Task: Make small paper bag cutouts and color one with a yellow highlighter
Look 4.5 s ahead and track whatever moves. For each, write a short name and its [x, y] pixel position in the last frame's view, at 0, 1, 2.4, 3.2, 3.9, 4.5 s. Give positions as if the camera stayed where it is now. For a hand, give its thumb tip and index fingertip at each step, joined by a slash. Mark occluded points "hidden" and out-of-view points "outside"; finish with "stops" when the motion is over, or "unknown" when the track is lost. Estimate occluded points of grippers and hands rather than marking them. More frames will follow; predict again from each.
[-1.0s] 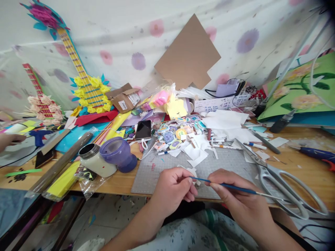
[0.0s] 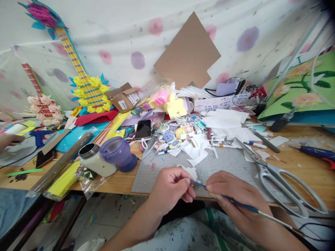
thin blue-handled craft tool: [236, 202] [238, 212] [235, 212] [236, 195] [241, 185] [244, 196]
left hand: [193, 181]/[192, 185] [191, 186]/[192, 189] [188, 183]/[191, 183] [192, 182]/[194, 185] [196, 179]/[200, 184] [203, 195]/[202, 204]
right hand: [215, 194]/[207, 193] [215, 200]/[205, 201] [211, 197]/[203, 202] [214, 189]/[210, 192] [217, 181]/[215, 182] [219, 196]/[219, 202]

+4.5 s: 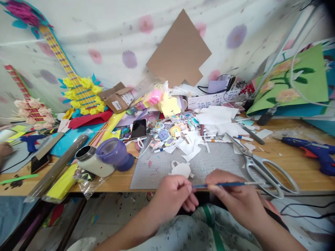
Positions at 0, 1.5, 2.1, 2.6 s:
thin blue-handled craft tool: [228, 184] [228, 167] stops
left hand: [194, 186]/[194, 194] [150, 172]/[149, 181] [150, 172]/[151, 176] [150, 171]/[151, 175]
right hand: [207, 185]/[207, 191] [215, 164]/[216, 166] stops

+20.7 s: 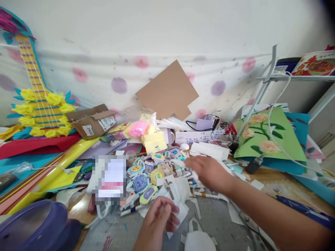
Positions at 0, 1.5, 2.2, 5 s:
yellow highlighter with white barrel: hidden [168, 193] [192, 215] hidden
right hand: [192, 162]/[187, 161] [185, 217]/[181, 203] [204, 220]/[191, 205] unknown

